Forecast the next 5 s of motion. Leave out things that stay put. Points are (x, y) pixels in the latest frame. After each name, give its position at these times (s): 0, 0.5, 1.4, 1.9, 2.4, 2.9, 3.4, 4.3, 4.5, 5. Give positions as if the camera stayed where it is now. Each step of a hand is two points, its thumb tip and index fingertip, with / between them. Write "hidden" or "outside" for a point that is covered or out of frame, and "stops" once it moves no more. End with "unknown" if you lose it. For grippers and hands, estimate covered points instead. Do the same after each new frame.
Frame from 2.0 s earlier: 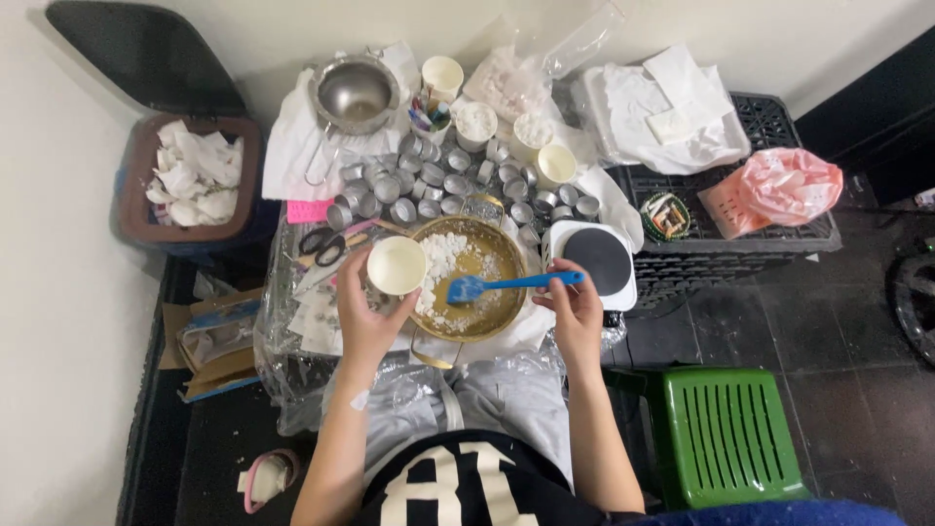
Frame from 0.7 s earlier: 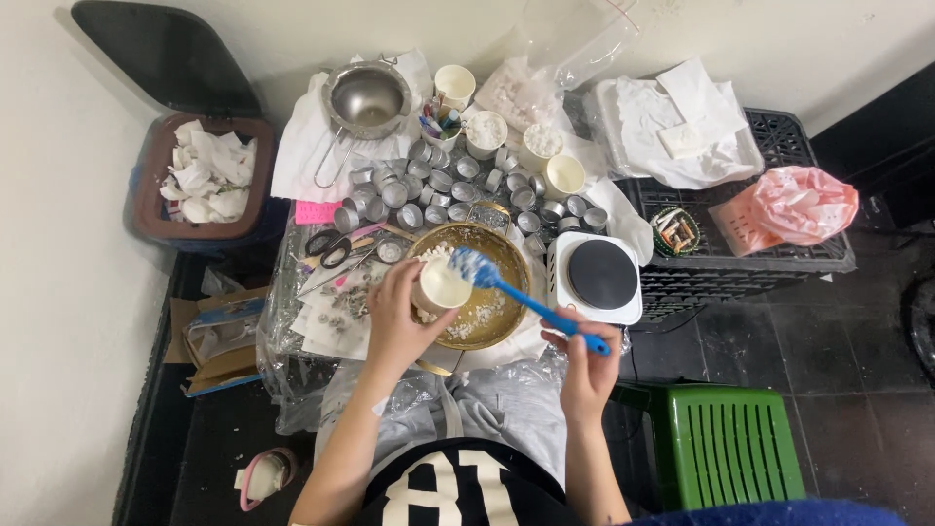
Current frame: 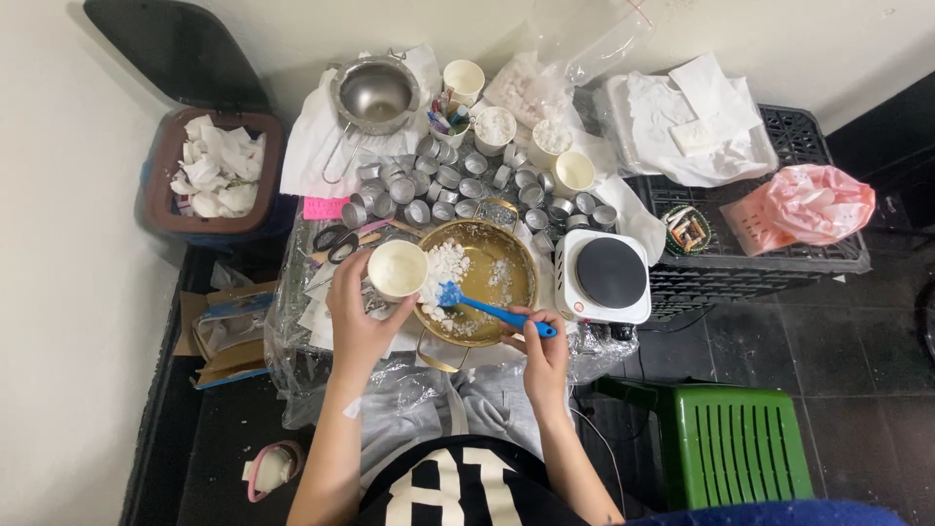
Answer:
white paper cup: (396, 272) (429, 278) (401, 268) (411, 272) (404, 270) (395, 268) (415, 270) (394, 271) stops
blue silicone spatula: (495, 311) (537, 295) (492, 309) (524, 281) (545, 277) (499, 284) (529, 285) (488, 233) (483, 249) (502, 240)
left hand: (416, 295)/(370, 252) (443, 307)/(404, 257) (421, 293)/(375, 249) (428, 297)/(387, 255) (422, 292)/(382, 251) (415, 294)/(371, 250) (431, 293)/(392, 248) (413, 294)/(370, 251) stops
right hand: (531, 323)/(532, 318) (586, 330)/(586, 322) (523, 324)/(527, 318) (574, 306)/(575, 301) (584, 292)/(584, 284) (537, 294)/(537, 286) (581, 311)/(583, 304) (523, 207)/(521, 201) (510, 218)/(506, 214) (546, 204)/(542, 202)

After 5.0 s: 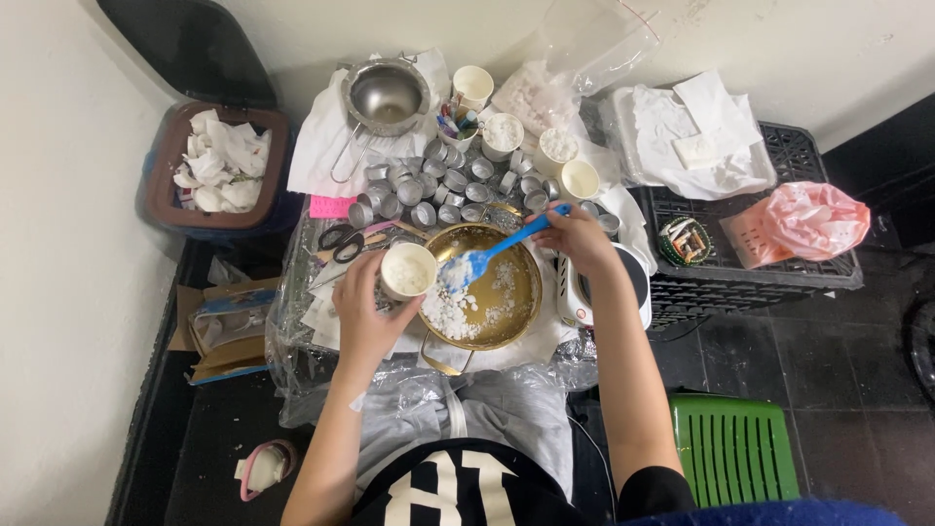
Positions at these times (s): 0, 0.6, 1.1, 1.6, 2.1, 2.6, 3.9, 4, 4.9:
white paper cup: (406, 273) (440, 281) (404, 272) (406, 275) (427, 280) (406, 273) (433, 279) (439, 282) (392, 272)
blue silicone spatula: (505, 244) (561, 231) (495, 267) (499, 263) (538, 236) (559, 288) (539, 285) (535, 284) (504, 305)
left hand: (422, 298)/(384, 254) (454, 312)/(419, 261) (422, 297)/(383, 253) (424, 302)/(384, 257) (441, 307)/(402, 258) (424, 299)/(384, 255) (447, 309)/(408, 259) (451, 310)/(417, 260) (412, 296)/(368, 251)
right hand: (551, 210)/(546, 208) (614, 209)/(620, 200) (523, 227)/(523, 224) (538, 231)/(536, 232) (602, 214)/(598, 210) (600, 264)/(605, 259) (597, 303)/(605, 300) (592, 305)/(604, 302) (544, 304)/(549, 306)

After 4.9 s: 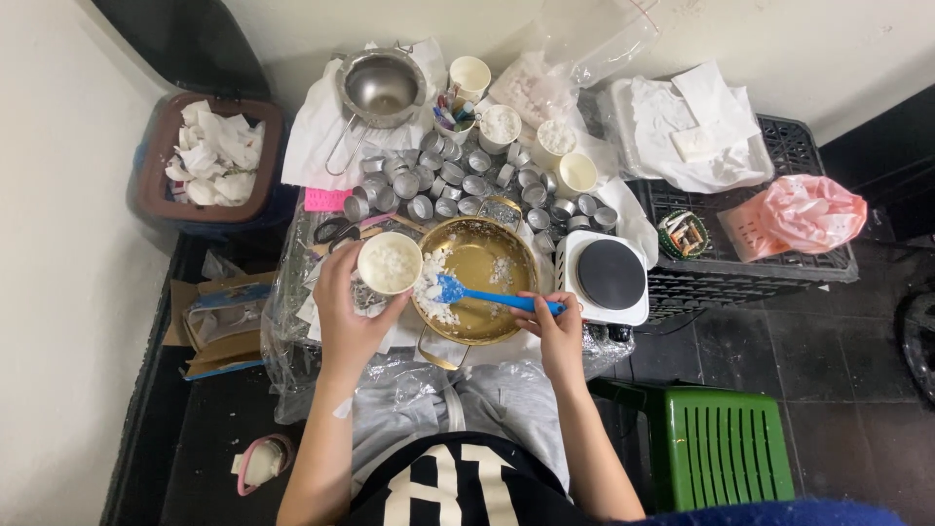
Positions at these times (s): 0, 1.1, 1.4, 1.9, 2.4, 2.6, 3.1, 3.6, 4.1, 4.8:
white paper cup: (389, 266) (434, 276) (393, 264) (391, 263) (412, 269) (439, 275) (410, 269) (394, 269) (398, 269) (451, 281)
blue silicone spatula: (501, 300) (568, 288) (512, 307) (500, 291) (534, 286) (538, 293) (543, 249) (473, 248) (484, 247) (527, 211)
left hand: (409, 291)/(364, 245) (445, 305)/(410, 253) (411, 288)/(368, 245) (408, 288)/(364, 244) (427, 296)/(387, 248) (450, 306)/(417, 252) (425, 296)/(386, 250) (412, 294)/(369, 251) (414, 294)/(374, 251) (462, 310)/(431, 256)
right hand: (542, 298)/(547, 300) (626, 304)/(638, 304) (558, 305)/(565, 305) (543, 296)/(548, 302) (589, 302)/(591, 305) (595, 306)/(607, 309) (583, 231)/(590, 225) (492, 209)/(490, 207) (511, 202)/(514, 195) (569, 173)/(585, 158)

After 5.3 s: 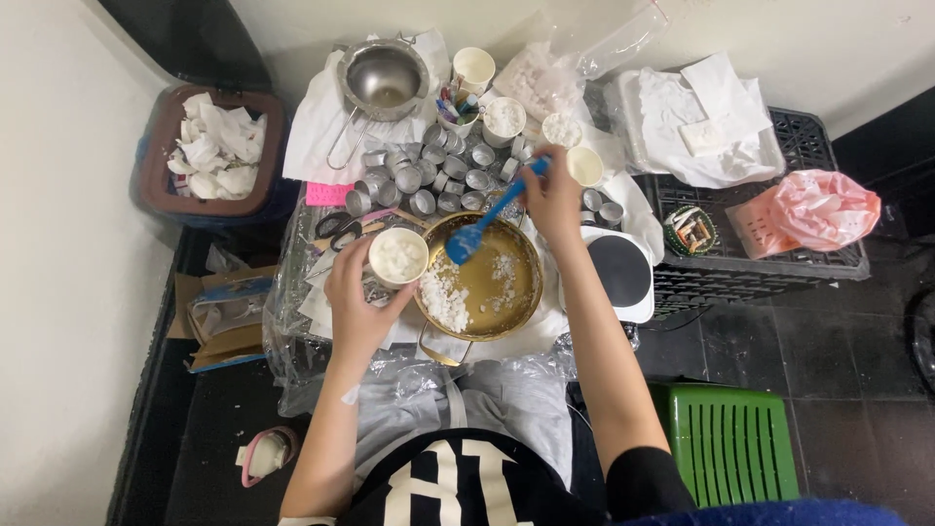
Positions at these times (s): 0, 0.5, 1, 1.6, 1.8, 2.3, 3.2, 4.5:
white paper cup: (397, 259) (394, 261) (409, 267) (451, 279) (445, 277) (421, 271) (409, 268) (421, 266)
blue silicone spatula: (497, 209) (464, 246) (477, 246) (516, 196) (531, 212) (520, 254) (493, 259) (561, 289)
left hand: (416, 283)/(372, 239) (413, 288)/(371, 243) (425, 293)/(385, 249) (461, 309)/(431, 256) (454, 306)/(424, 253) (433, 299)/(396, 251) (424, 296)/(386, 249) (436, 290)/(398, 247)
right hand: (523, 170)/(535, 154) (465, 201)/(466, 192) (487, 193)/(490, 182) (553, 154)/(569, 131) (573, 179)/(594, 154) (533, 243)/(534, 228) (505, 275)/(505, 262) (599, 261)/(608, 263)

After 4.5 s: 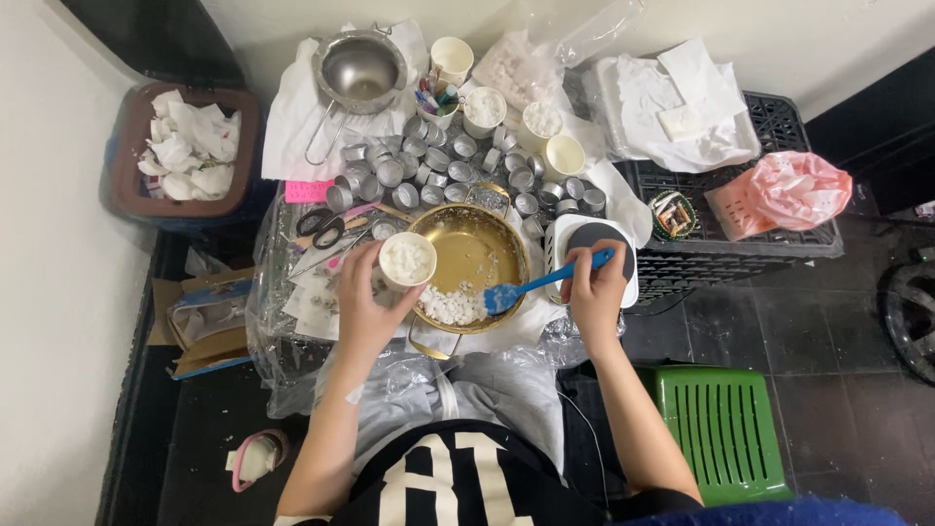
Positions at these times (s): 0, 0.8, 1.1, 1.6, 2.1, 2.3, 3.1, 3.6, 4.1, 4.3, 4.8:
white paper cup: (406, 262) (409, 261) (399, 261) (453, 279) (382, 257) (385, 260) (393, 260) (407, 266) (381, 263) (380, 264) (390, 267)
blue silicone spatula: (546, 279) (497, 300) (501, 291) (532, 287) (518, 267) (485, 257) (514, 272) (536, 265) (495, 195) (487, 187) (493, 207)
left hand: (422, 285)/(382, 243) (426, 288)/(387, 243) (417, 287)/(375, 242) (462, 310)/(437, 255) (400, 283)/(357, 240) (401, 283)/(360, 242) (409, 286)/(369, 242) (421, 293)/(386, 245) (398, 289)/(359, 244) (397, 289)/(358, 245) (406, 290)/(370, 247)
right hand: (584, 250)/(592, 252) (538, 299)/(542, 306) (551, 299)/(552, 305) (588, 308)/(608, 305) (562, 260)/(574, 262) (520, 245)/(532, 246) (571, 280)/(571, 284) (593, 284)/(610, 283) (530, 165)/(528, 162) (515, 150)/(513, 154) (534, 178)/(526, 182)

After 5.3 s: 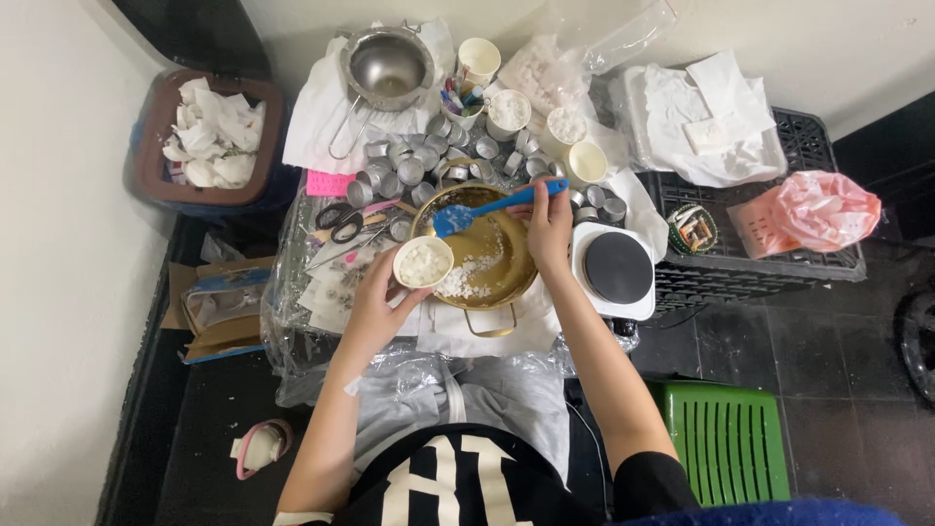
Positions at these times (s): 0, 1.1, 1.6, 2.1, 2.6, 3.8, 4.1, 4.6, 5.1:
white paper cup: (422, 264) (381, 256) (384, 260) (393, 261) (394, 261) (397, 259) (398, 261) (400, 263) (407, 257)
blue silicone spatula: (500, 203) (480, 242) (525, 222) (514, 221) (519, 224) (509, 251) (499, 244) (495, 242) (505, 237)
left hand: (429, 288)/(412, 245) (395, 283)/(362, 237) (397, 285)/(366, 237) (403, 289)/(372, 236) (406, 289)/(374, 237) (410, 286)/(378, 233) (409, 289)/(378, 238) (410, 296)/(387, 239) (415, 290)/(397, 230)
right hand: (541, 184)/(535, 184) (497, 239)/(495, 240) (541, 211)/(535, 211) (517, 231)/(516, 220) (520, 230)/(520, 223) (537, 224)/(554, 223) (532, 218)/(548, 212) (536, 214)/(542, 213) (551, 213)/(557, 214)

